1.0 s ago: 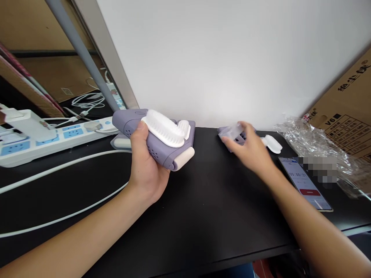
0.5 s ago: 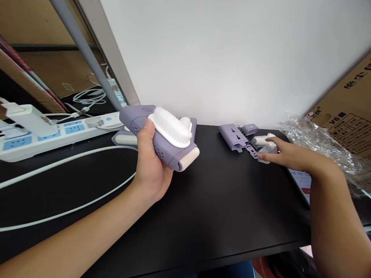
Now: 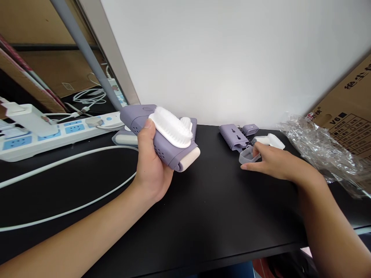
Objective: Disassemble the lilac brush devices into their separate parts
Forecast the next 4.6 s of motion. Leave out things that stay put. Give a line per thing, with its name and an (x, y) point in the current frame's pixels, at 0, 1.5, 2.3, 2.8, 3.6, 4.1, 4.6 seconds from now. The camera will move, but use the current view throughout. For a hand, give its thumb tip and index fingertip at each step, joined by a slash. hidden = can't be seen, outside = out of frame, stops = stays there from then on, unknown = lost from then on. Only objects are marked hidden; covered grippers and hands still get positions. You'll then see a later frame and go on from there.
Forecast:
lilac brush device body: (162, 141) (183, 152) (186, 154) (186, 156) (175, 150) (175, 148) (180, 149)
white ribbed roller: hidden (216, 170) (214, 172) (217, 176) (208, 170) (230, 157) (244, 155)
left hand: (150, 115)/(170, 115) (182, 135)/(198, 136) (184, 138)/(194, 134) (183, 140)/(193, 134) (167, 129)/(183, 125) (169, 130)/(181, 125) (179, 135)/(185, 127)
right hand: (243, 165)/(257, 159) (207, 185)/(207, 146) (198, 192)/(203, 144) (204, 192)/(198, 147) (207, 187)/(203, 158) (224, 164)/(224, 154) (244, 158)/(244, 150)

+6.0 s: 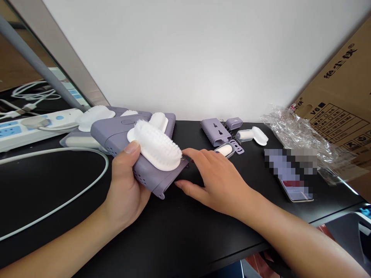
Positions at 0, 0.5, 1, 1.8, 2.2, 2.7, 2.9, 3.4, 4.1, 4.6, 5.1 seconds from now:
lilac brush device body: (144, 154) (144, 156) (152, 161) (156, 156) (150, 145) (172, 157) (174, 158) (175, 158) (145, 134) (146, 132) (180, 172)
lilac end cap with spring: hidden hidden hidden hidden hidden (199, 158) (200, 160) (201, 161) (208, 148) (256, 122) (240, 124)
small lilac pusher plate: hidden hidden hidden hidden hidden hidden hidden hidden hidden (188, 123) (172, 122)
left hand: (134, 137)/(151, 130) (133, 139)/(153, 131) (135, 154)/(153, 141) (155, 149)/(176, 144) (169, 154)/(177, 144) (162, 161)/(168, 132) (158, 160)/(172, 133) (160, 159)/(177, 135) (148, 142)/(148, 110) (159, 146)/(144, 107) (189, 190)/(179, 150)
right hand: (176, 183)/(182, 154) (170, 190)/(180, 156) (174, 189)/(180, 157) (177, 187)/(181, 149) (182, 183)/(192, 126) (190, 162)/(195, 159) (192, 165)/(197, 161) (193, 167)/(196, 161) (202, 152)/(200, 144) (262, 117)/(251, 125) (247, 116)/(235, 127)

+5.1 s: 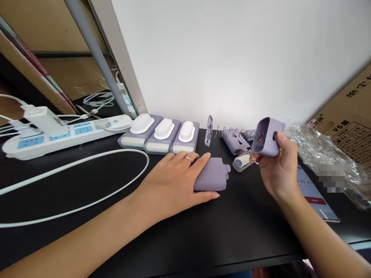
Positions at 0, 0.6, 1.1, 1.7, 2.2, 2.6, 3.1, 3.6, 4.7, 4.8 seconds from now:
lilac brush device body: (206, 175) (202, 171) (201, 189) stops
lilac end cap with spring: (268, 137) (267, 137) (268, 138) (256, 142) (256, 142) (291, 119) (283, 122) (267, 131) (265, 129) (254, 136)
small lilac pusher plate: (209, 130) (208, 142) (207, 134) (195, 143) (194, 140) (232, 144) hidden hidden hidden hidden
left hand: (215, 191)/(206, 154) (198, 185)/(206, 162) (210, 168)/(206, 167) (206, 164)/(199, 127) (199, 138)/(202, 144) (240, 158)/(229, 137) (246, 131)/(241, 115) (244, 129)/(240, 129) (246, 125)/(250, 129) (238, 125)/(241, 127)
right hand: (275, 131)/(263, 139) (272, 131)/(261, 140) (274, 131)/(262, 141) (262, 135)/(250, 150) (251, 152)/(251, 131) (283, 123)/(288, 119) (280, 122)/(278, 123) (272, 129)/(270, 135) (266, 130)/(265, 130) (253, 136)/(255, 132)

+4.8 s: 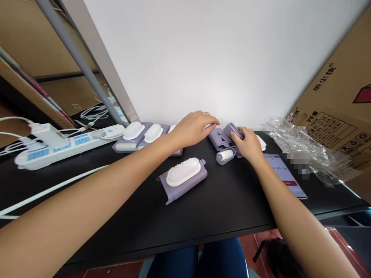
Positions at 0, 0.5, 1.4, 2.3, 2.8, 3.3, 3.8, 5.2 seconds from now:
lilac brush device body: (183, 180) (183, 180) (194, 160) (198, 188) (201, 193) (198, 195) (174, 163) (178, 163)
lilac end cap with spring: (233, 132) (221, 135) stops
white bristle brush head: hidden hidden (192, 145) (198, 161) (203, 167) (203, 169) (198, 154) (246, 131)
left hand: (213, 124)/(218, 125) (159, 136)/(168, 132) (186, 184)/(173, 136) (189, 192)/(176, 157) (193, 194)/(184, 170) (191, 194)/(183, 177) (180, 187)/(157, 135) (174, 148)/(182, 159)
right hand: (232, 132)/(234, 129) (195, 163)/(196, 137) (188, 178)/(191, 142) (193, 174)/(182, 148) unknown

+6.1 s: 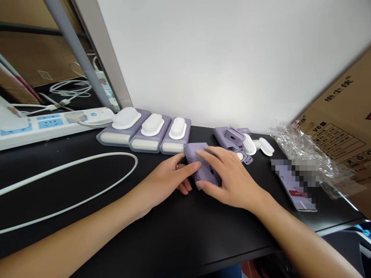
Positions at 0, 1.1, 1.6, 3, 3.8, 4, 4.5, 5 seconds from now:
lilac brush device body: (202, 164) (205, 144) (199, 142) stops
lilac brush device body: (176, 135) (188, 178) (173, 243) (211, 158) (194, 163) (194, 162) (176, 141) (186, 154)
clear plastic cap: hidden hidden hidden hidden (216, 166) (215, 166) (228, 153) (203, 186)
white ribbed roller: hidden hidden hidden hidden hidden hidden (198, 140) (208, 150)
left hand: (205, 161)/(199, 157) (194, 179)/(203, 178) (185, 155)/(194, 161) (208, 171)/(208, 146) (191, 171)/(199, 141) (192, 169)/(200, 141) (171, 150)/(178, 120) (189, 171)/(191, 132)
right hand: (200, 180)/(198, 152) (207, 164)/(205, 151) (178, 245)/(172, 185) (210, 167)/(215, 152) (207, 190)/(217, 137) (208, 187)/(214, 142) (219, 171)/(228, 129) (210, 179)/(212, 149)

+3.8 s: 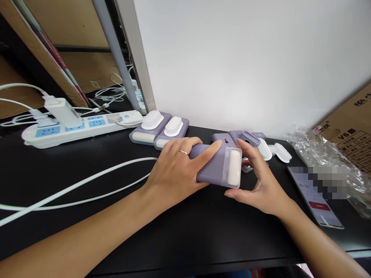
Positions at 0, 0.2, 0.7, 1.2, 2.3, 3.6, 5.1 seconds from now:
lilac brush device body: (212, 164) (212, 163) (195, 142) (204, 155) (211, 180) (206, 155) (211, 161)
clear plastic cap: (234, 168) (234, 168) (247, 156) (220, 186) stops
white ribbed roller: hidden hidden (216, 142) (225, 152) (238, 183) (254, 155) hidden
left hand: (208, 171)/(217, 144) (209, 169)/(218, 143) (191, 150)/(198, 123) (206, 171)/(210, 134) (210, 195)/(223, 156) (209, 170)/(208, 134) (192, 129)/(197, 137)
right hand: (224, 190)/(235, 140) (225, 187)/(233, 144) (236, 173)/(245, 133) (228, 180)/(229, 152) (233, 195)/(228, 165) (248, 151)/(251, 144) (232, 172)/(232, 147)

